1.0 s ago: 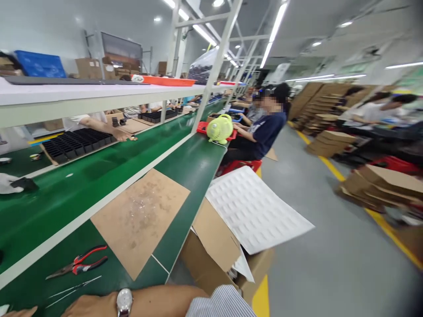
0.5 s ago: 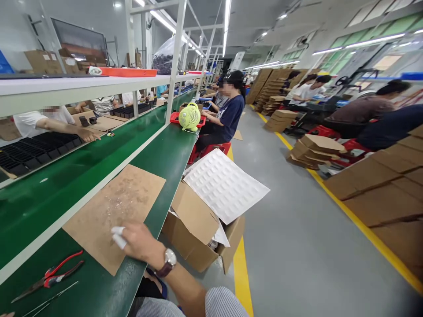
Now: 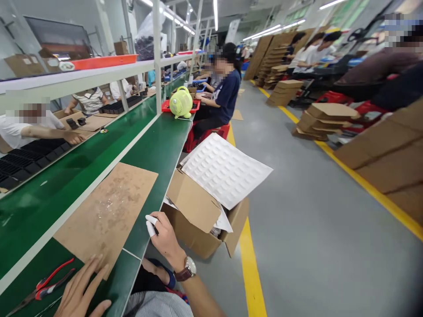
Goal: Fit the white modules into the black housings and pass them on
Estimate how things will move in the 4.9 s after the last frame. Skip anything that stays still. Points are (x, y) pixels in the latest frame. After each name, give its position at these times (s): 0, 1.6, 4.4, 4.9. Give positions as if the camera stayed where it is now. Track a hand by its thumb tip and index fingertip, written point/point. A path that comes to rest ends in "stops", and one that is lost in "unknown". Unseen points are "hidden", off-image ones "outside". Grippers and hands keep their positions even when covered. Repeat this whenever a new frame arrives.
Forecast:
cardboard box with white trays: (202, 211) (216, 207) hidden hidden
left hand: (103, 293)/(109, 265) (149, 263)/(157, 251) unknown
right hand: (151, 223)/(145, 217) (232, 225)/(230, 225) unknown

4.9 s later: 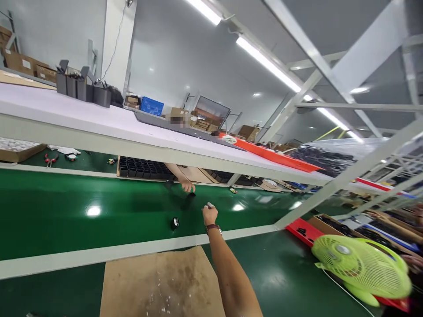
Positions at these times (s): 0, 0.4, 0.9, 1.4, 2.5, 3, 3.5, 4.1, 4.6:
right hand: (203, 197)/(206, 197) (226, 218)/(225, 217) outside outside outside outside outside outside outside

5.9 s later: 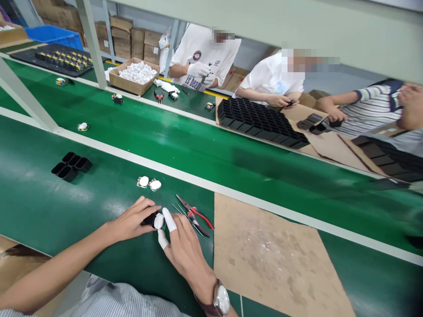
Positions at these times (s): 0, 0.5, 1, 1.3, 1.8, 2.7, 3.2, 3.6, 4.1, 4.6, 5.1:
white module: (83, 127) (83, 127) (83, 127) (83, 127) (83, 127) (126, 176) stops
metal tweezers: (184, 217) (184, 217) (184, 217) (184, 217) (177, 211) (169, 225) (168, 222) (170, 222) (166, 219) (167, 220) (174, 220)
left hand: (154, 225)/(164, 208) (155, 226)/(163, 211) (155, 228)/(164, 212) (153, 226)/(162, 217) (153, 219)/(159, 198) (134, 181)/(132, 166) (154, 225)/(159, 206) (154, 226)/(158, 206) (154, 226)/(158, 206) (153, 226)/(158, 206) (153, 227)/(159, 220)
right hand: (165, 228)/(162, 207) (163, 227)/(159, 208) (157, 230)/(155, 222) (160, 228)/(154, 219) (185, 229)/(176, 219) (183, 238)/(173, 235) (180, 233)/(170, 233) (180, 229)/(172, 229) (174, 228)/(169, 230) (177, 229)/(170, 233) (185, 228)/(177, 221)

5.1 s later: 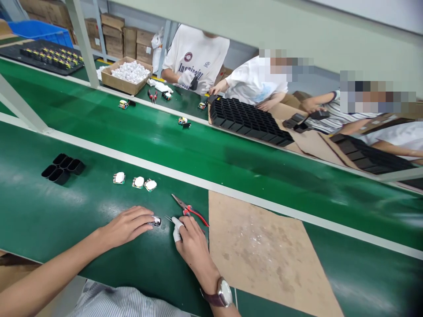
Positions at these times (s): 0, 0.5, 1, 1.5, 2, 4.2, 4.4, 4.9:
white module: (156, 220) (154, 219) (161, 150) (232, 170) stops
white module: (150, 185) (150, 185) (150, 185) (150, 185) (154, 194) (164, 214) (170, 221) (155, 218)
black housing: (152, 222) (150, 221) (158, 155) (229, 173) stops
black housing: hidden hidden hidden hidden (53, 166) (139, 210) stops
metal tweezers: (171, 219) (166, 228) (176, 213) (177, 197) hidden hidden hidden hidden
left hand: (149, 227)/(155, 220) (147, 227)/(153, 226) (144, 154)/(140, 155) (101, 130)/(93, 116) (62, 163)/(60, 157) (145, 216)/(149, 197) stops
right hand: (182, 226)/(173, 220) (158, 228)/(153, 216) (187, 234)/(178, 222) (175, 210)/(173, 198) (163, 197)/(156, 192) (166, 221)/(164, 213) (172, 226)/(170, 213) (162, 224)/(159, 211)

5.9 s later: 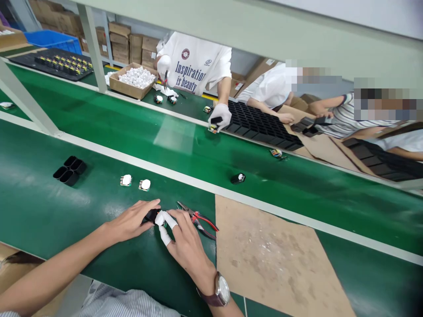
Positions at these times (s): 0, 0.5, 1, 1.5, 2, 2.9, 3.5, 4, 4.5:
white module: (160, 217) (160, 215) (161, 215) (155, 211) (161, 222) (158, 222) (160, 220) (159, 220) (171, 215)
black housing: (151, 216) (152, 215) (154, 214) (148, 213) (151, 222) (149, 221) (150, 219) (151, 220) (168, 220)
metal tweezers: hidden hidden hidden (189, 226) (178, 222) (167, 220) (172, 219) (170, 228) (174, 217)
left hand: (151, 221)/(161, 201) (152, 221)/(161, 201) (153, 222)/(161, 202) (151, 221)/(157, 199) (153, 223)/(160, 202) (154, 226)/(161, 204) (153, 226)/(161, 204) (154, 225)/(162, 205) (150, 209)/(151, 205)
right hand: (166, 226)/(160, 217) (165, 224)/(159, 217) (166, 225)/(160, 213) (154, 226)/(152, 215) (189, 233)/(181, 221) (177, 230)/(168, 230) (184, 229)/(176, 224) (163, 228)/(157, 220) (188, 234)/(178, 221)

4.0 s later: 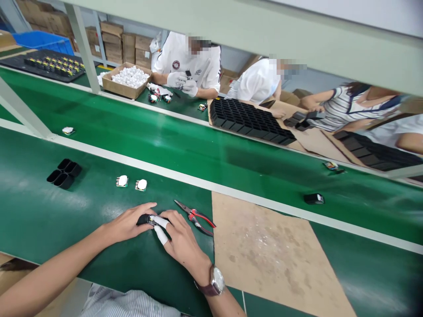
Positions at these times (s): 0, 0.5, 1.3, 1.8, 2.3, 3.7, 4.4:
white module: (153, 219) (162, 214) (210, 162) stops
white module: (67, 130) (67, 130) (67, 130) (101, 141) (202, 218) (164, 225) (162, 223)
black housing: (145, 220) (159, 219) (207, 165) stops
metal tweezers: (165, 227) (170, 216) (183, 215) (181, 211) hidden (200, 233) (200, 233)
left hand: (151, 224)/(158, 204) (146, 209)/(146, 205) (126, 147)/(123, 133) (101, 144)/(97, 141) (154, 196)/(160, 182) (149, 219)/(142, 210) (146, 225)/(150, 198)
right hand: (159, 228)/(153, 219) (185, 232)/(175, 220) (189, 233)/(183, 221) (186, 225)/(177, 216) (184, 225)/(181, 214) (158, 223)/(158, 206) (167, 223)/(167, 209)

